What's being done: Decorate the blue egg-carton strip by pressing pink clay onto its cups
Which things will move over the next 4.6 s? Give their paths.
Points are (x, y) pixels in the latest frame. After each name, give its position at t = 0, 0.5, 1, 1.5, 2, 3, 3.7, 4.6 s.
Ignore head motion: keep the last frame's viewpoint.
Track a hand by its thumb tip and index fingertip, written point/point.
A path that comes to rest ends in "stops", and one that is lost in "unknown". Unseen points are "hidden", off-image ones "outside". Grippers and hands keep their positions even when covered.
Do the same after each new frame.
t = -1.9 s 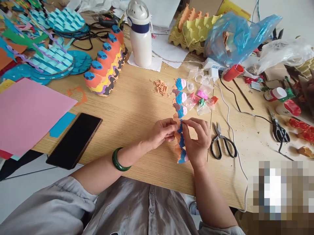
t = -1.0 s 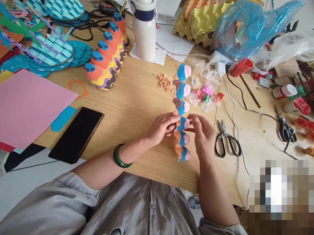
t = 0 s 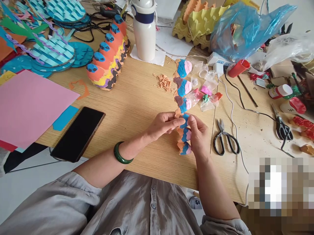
left hand: (185, 119)/(181, 124) (186, 125)/(181, 125) (182, 116)/(176, 123) (180, 115)/(174, 125) (182, 115)/(175, 125) (183, 119)/(178, 127) (185, 122)/(183, 125) (182, 115)/(175, 123)
right hand: (189, 115)/(181, 115) (189, 115)/(180, 117) (188, 116)/(182, 114) (184, 119)/(182, 115) (184, 120)/(182, 115) (191, 115)/(182, 117) (192, 114)/(183, 118) (184, 119)/(183, 112)

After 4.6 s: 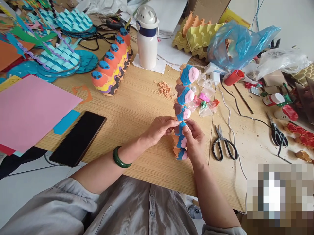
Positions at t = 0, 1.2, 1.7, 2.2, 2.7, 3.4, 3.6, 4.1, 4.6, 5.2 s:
left hand: (182, 121)/(175, 128) (185, 125)/(179, 130) (182, 121)/(176, 127) (183, 125)/(178, 126) (179, 120)/(178, 122) (176, 118)/(175, 123) (178, 121)/(173, 125) (184, 129)/(179, 130) (185, 130)/(182, 130) (184, 125)/(180, 130)
right hand: (183, 125)/(182, 118) (187, 122)/(184, 118) (184, 124)/(180, 118) (186, 120)/(181, 114) (189, 119)/(184, 112) (184, 124)/(185, 114) (179, 127)/(181, 114) (185, 123)/(185, 114) stops

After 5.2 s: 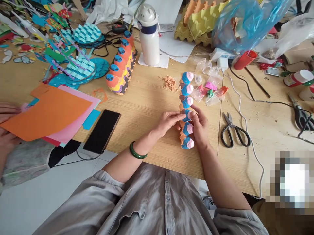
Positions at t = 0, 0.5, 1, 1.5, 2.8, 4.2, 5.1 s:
blue egg-carton strip with pink clay tops: (186, 110) (185, 110) (181, 111) (185, 109) (178, 109) stops
left hand: (188, 114)/(186, 120) (182, 111)/(180, 116) (178, 111)/(171, 117) (188, 116)/(185, 112) (168, 96)/(186, 102) (187, 113)/(186, 113) (175, 103)/(174, 108)
right hand: (191, 111)/(188, 105) (189, 114)/(188, 104) (193, 112)/(186, 117) (192, 111)/(190, 119) (174, 125)/(172, 117) (187, 118)/(187, 116) (195, 109)/(194, 113)

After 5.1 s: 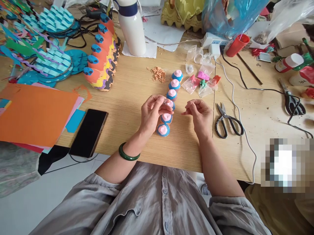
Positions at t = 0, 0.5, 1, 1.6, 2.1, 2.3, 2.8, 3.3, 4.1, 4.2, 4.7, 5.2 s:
blue egg-carton strip with pink clay tops: (170, 102) (170, 102) (170, 102) (172, 98) (177, 97) (178, 95) (176, 99) (174, 95) (175, 97) (175, 98) (176, 98) (171, 84)
left hand: (165, 96)/(164, 101) (161, 100)/(163, 98) (165, 99)/(166, 99) (173, 103)/(170, 97) (176, 102)/(173, 98) (176, 102)/(169, 96) (176, 97)/(179, 100) (176, 96)/(175, 106) (174, 105)/(176, 108) (175, 106)/(178, 107) (175, 105)/(179, 107) (176, 103)/(179, 99)
right hand: (188, 100)/(187, 105) (183, 138)/(182, 140) (180, 96)/(180, 100) (188, 96)/(186, 101) (193, 95)/(190, 103) (196, 94)/(193, 102) (193, 95)/(192, 101) (184, 100)/(184, 100) (180, 104)/(175, 102) (179, 105)/(176, 102) (179, 105)/(176, 104) (180, 104)/(177, 104)

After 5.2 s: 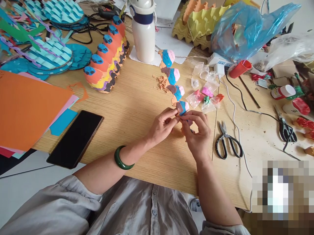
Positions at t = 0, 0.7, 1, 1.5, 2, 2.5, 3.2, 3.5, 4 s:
blue egg-carton strip with pink clay tops: (178, 99) (178, 97) (175, 94) (177, 90) (178, 87) (181, 85) (179, 85) (180, 84) (181, 87)
left hand: (180, 118)/(184, 114) (183, 115)/(182, 107) (183, 115)/(179, 115) (181, 112)/(181, 114) (182, 113)/(177, 119) (183, 117)/(178, 119) (184, 116)/(181, 119) (181, 112)/(178, 121) (185, 118)/(179, 127)
right hand: (185, 120)/(182, 120) (189, 116)/(189, 112) (191, 112)/(181, 115) (191, 113)/(186, 110) (187, 115)/(183, 111) (189, 114)/(180, 116) (186, 116)/(182, 111) (186, 116)/(182, 110) (191, 114)/(183, 113)

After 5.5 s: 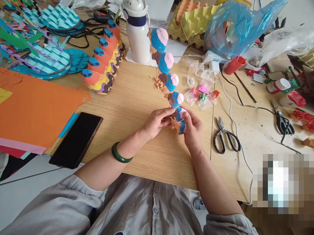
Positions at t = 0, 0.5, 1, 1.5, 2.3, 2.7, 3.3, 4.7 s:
blue egg-carton strip with pink clay tops: (171, 86) (178, 85) (176, 89) (176, 103) (172, 103) stops
left hand: (176, 108)/(177, 115) (178, 113)/(178, 120) (180, 114)/(179, 119) (181, 114)/(175, 121) (173, 110)/(177, 98) (179, 112)/(180, 107) (180, 113)/(178, 109) (169, 124)/(169, 125)
right hand: (183, 111)/(179, 107) (188, 110)/(182, 108) (186, 110)/(180, 110) (180, 111)/(178, 113) (172, 121)/(173, 116) (181, 116)/(179, 116) (180, 116)/(178, 117) (189, 108)/(185, 111)

